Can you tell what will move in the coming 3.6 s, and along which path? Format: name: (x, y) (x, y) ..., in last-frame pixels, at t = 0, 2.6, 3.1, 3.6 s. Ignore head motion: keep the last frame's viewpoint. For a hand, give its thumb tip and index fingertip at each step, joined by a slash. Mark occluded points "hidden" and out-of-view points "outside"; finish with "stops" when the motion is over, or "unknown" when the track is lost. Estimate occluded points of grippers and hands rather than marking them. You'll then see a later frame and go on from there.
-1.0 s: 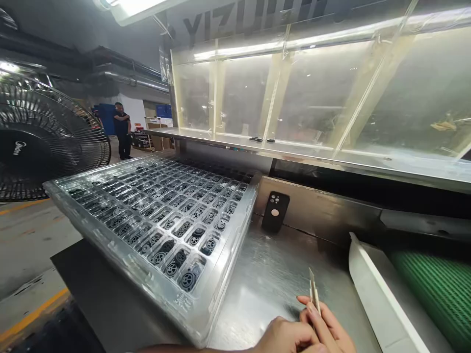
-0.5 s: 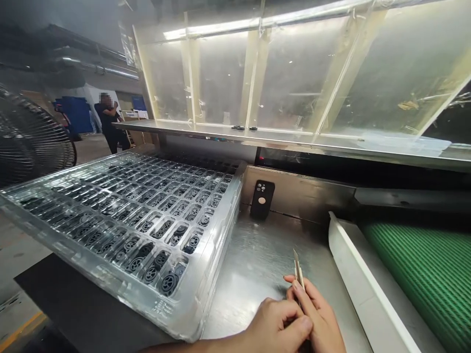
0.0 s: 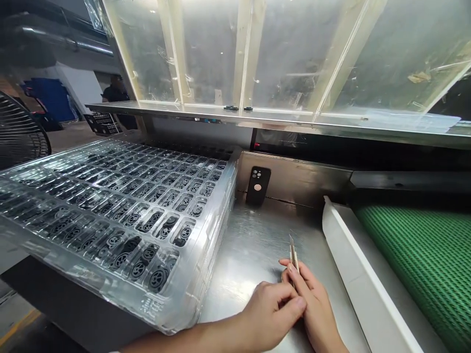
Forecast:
left hand: (302, 304)/(296, 318) (303, 305)/(297, 307) (304, 304)/(295, 311) (298, 301)/(288, 309)

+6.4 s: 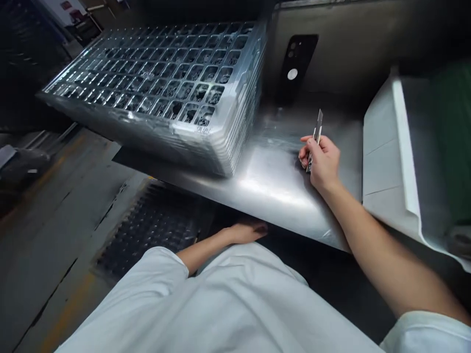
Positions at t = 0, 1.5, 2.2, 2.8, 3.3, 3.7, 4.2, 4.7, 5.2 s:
metal utility knife: (315, 140) (304, 137) (311, 136) (319, 136) (314, 133) (314, 133) (313, 132) (318, 131) (316, 138)
right hand: (306, 136)/(302, 141) (296, 136)/(291, 143) unknown

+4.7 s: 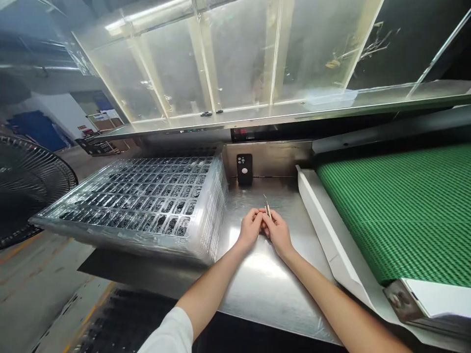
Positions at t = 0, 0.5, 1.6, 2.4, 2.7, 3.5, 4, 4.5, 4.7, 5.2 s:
left hand: (264, 210)/(263, 215) (277, 220)/(275, 213) (274, 219)/(273, 213) stops
right hand: (262, 213)/(260, 212) (262, 214)/(265, 221) stops

